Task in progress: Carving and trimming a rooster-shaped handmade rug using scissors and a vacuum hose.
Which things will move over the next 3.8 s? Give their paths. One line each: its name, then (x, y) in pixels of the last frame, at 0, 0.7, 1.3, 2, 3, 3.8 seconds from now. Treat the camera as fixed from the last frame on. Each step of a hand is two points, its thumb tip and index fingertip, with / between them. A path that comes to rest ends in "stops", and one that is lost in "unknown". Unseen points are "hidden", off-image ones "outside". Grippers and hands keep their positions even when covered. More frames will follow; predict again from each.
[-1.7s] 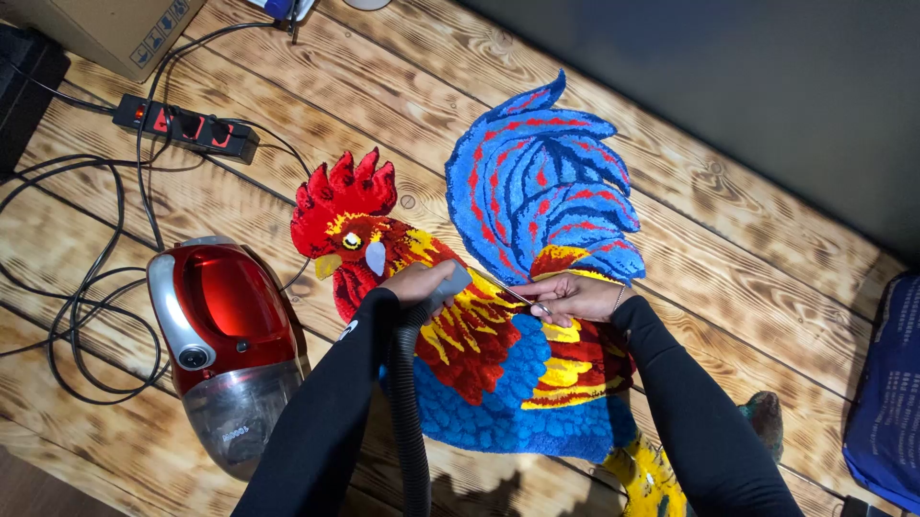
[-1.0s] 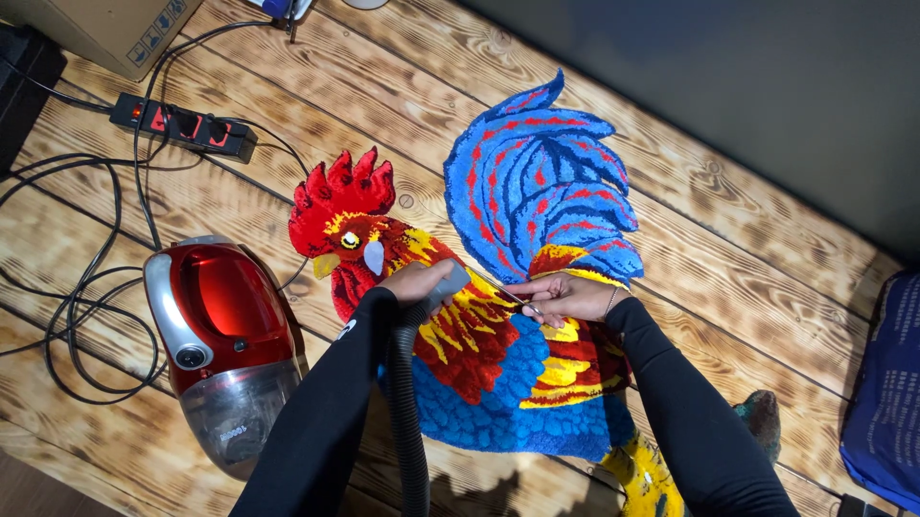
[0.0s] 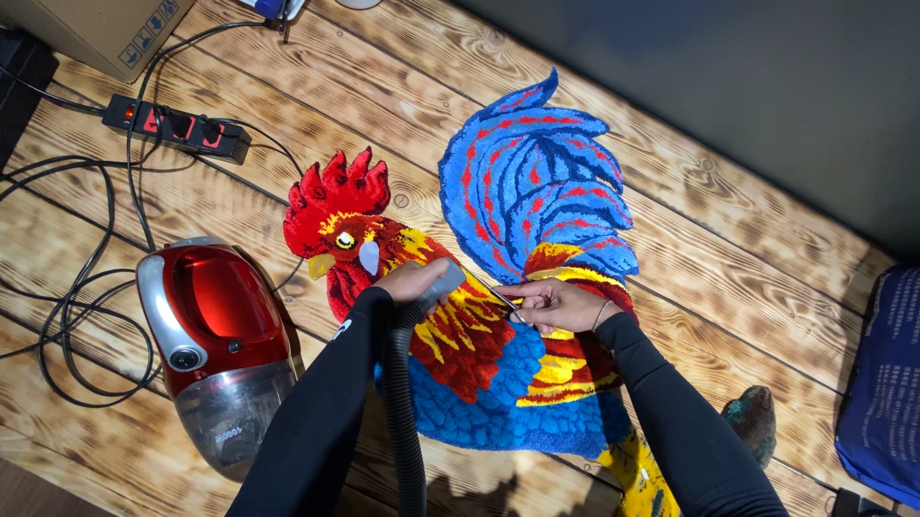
slim metal scissors: (497, 297) (493, 297) (494, 297) (494, 298) (539, 289) (556, 298)
grey ribbed vacuum hose: (400, 395) (399, 395) (399, 394) (399, 395) (458, 401) (475, 391)
left hand: (448, 265)/(443, 300) (445, 267)/(445, 298) (445, 264)/(443, 297) (446, 264)/(445, 299) (461, 262)/(471, 289) (450, 253)/(464, 266)
right hand: (516, 320)/(493, 292) (508, 323)/(491, 293) (513, 323)/(492, 293) (513, 323)/(489, 292) (549, 315)/(537, 286) (561, 322)/(554, 293)

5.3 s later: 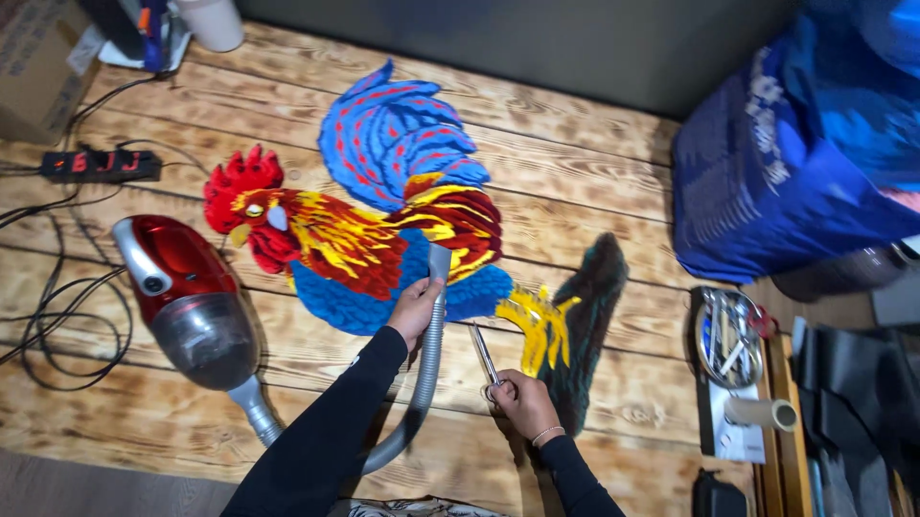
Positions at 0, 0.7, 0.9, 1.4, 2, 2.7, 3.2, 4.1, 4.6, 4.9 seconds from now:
slim metal scissors: (487, 362) (543, 337) (523, 299) (502, 276) stops
grey ribbed vacuum hose: (420, 402) (409, 419) (409, 391) (418, 316) (417, 290) stops
left hand: (443, 278)/(448, 287) (466, 306)/(464, 317) (471, 281)/(463, 296) (474, 238)/(460, 264) (462, 245)/(446, 271) stops
right hand: (493, 389)/(496, 383) (541, 363)/(542, 346) (527, 316)/(522, 300) (512, 296)/(502, 289) (505, 295)/(494, 289) (507, 299)/(496, 297) (507, 295)/(496, 305) (502, 295)/(496, 307) (505, 294)/(501, 307) (505, 294)/(507, 312)

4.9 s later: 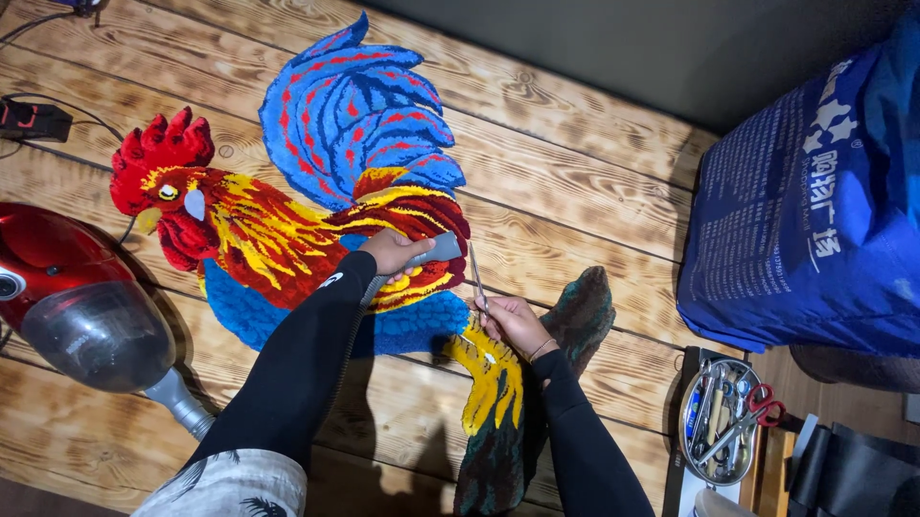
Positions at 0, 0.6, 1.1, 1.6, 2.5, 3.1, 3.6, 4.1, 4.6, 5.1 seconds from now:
slim metal scissors: (477, 283) (480, 282) (480, 282) (481, 280) (483, 280) (487, 279) (531, 272) (530, 272) (501, 280) (495, 277)
grey ribbed vacuum hose: (374, 289) (372, 289) (373, 288) (372, 290) (359, 317) (344, 369) (402, 371) (418, 361) (388, 360) (366, 360)
left hand: (434, 242)/(414, 269) (434, 241)/(412, 269) (434, 243)/(415, 269) (434, 242)/(415, 269) (435, 244)/(416, 270) (440, 244)/(421, 270) (489, 266)/(470, 289) (477, 237)/(457, 258) (463, 236)/(455, 264) (452, 239)/(433, 271)
right hand: (480, 300)/(480, 320) (486, 299)/(472, 307) (485, 304)/(474, 308) (486, 304)/(474, 305) (487, 299)/(476, 304) (490, 301)/(480, 304) (538, 284)/(520, 295) (532, 284)/(514, 294) (513, 300)/(498, 294) (507, 298)/(494, 306)

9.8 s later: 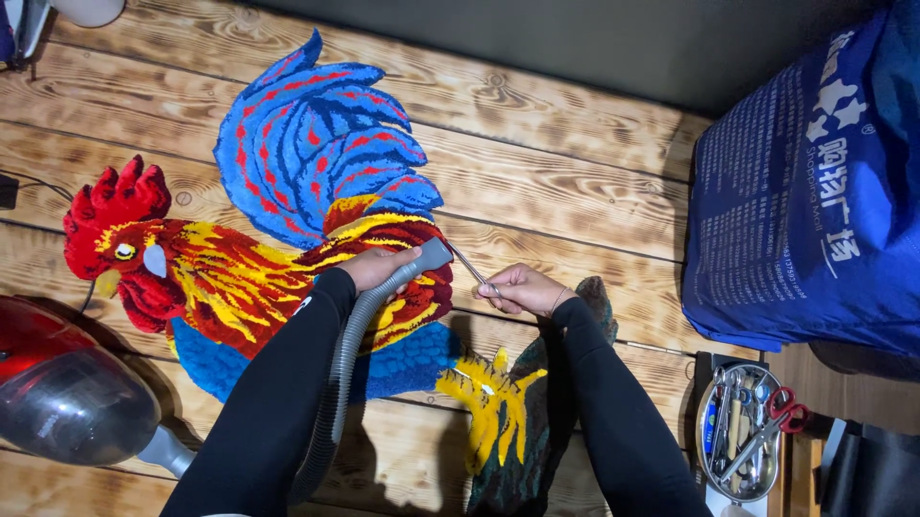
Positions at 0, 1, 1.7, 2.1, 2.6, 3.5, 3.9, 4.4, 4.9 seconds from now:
slim metal scissors: (473, 273) (470, 272) (478, 263) (495, 250) (500, 250) (577, 331) (567, 386) (557, 436) (539, 495)
grey ribbed vacuum hose: (342, 373) (342, 375) (343, 383) (389, 378) (400, 386) (373, 433) (387, 496) outside outside
left hand: (420, 249)/(412, 279) (422, 251)/(414, 281) (421, 250)/(419, 280) (450, 244)/(445, 275) (462, 270)/(450, 302) (418, 284)/(413, 317) (480, 374)/(455, 395) (478, 412)/(465, 430) (457, 484)/(439, 484)
right hand: (483, 290)/(477, 300) (479, 290)/(474, 300) (486, 276)/(476, 292) (501, 261)/(486, 278) (506, 260)/(490, 274) (573, 352)/(558, 360) (561, 414)/(550, 425) (550, 464)/(537, 473) outside

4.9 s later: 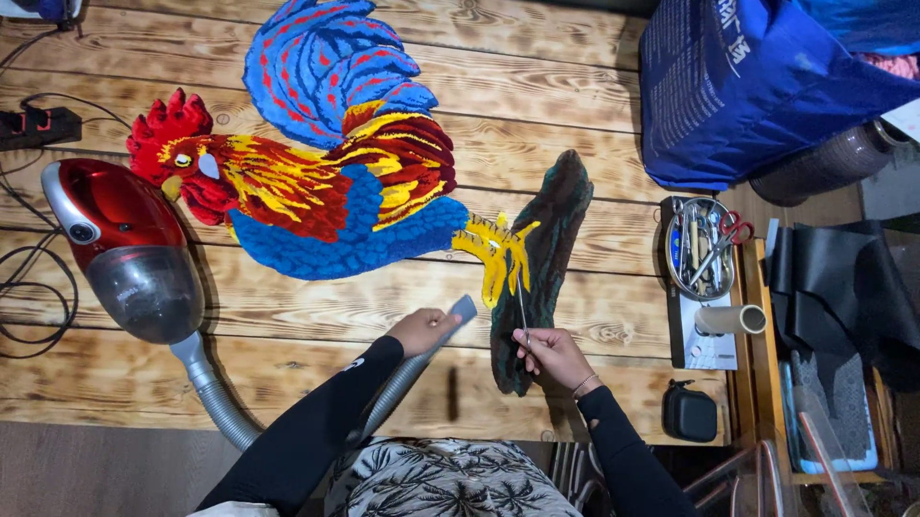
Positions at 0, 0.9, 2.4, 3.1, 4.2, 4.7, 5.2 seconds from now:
slim metal scissors: (522, 316) (494, 365) (512, 395) (536, 394) (547, 335) (521, 322) (516, 327)
grey ribbed vacuum hose: (378, 412) (366, 457) (366, 457) (422, 428) (417, 404) stops
red handheld vacuum cleaner: (129, 248) (129, 248) (159, 265) (146, 270) stops
left hand: (458, 319)/(444, 333) (268, 251)/(256, 253) (116, 242)/(91, 231) (518, 327)/(510, 316) (511, 267)/(514, 272) (511, 284)/(518, 266) (514, 276)/(519, 262)
right hand: (520, 333)/(516, 350) (490, 392)/(486, 394) (494, 418)/(492, 419) (523, 421)/(517, 421) (532, 374)/(532, 361) (526, 348)/(511, 359) (513, 360)/(505, 364)

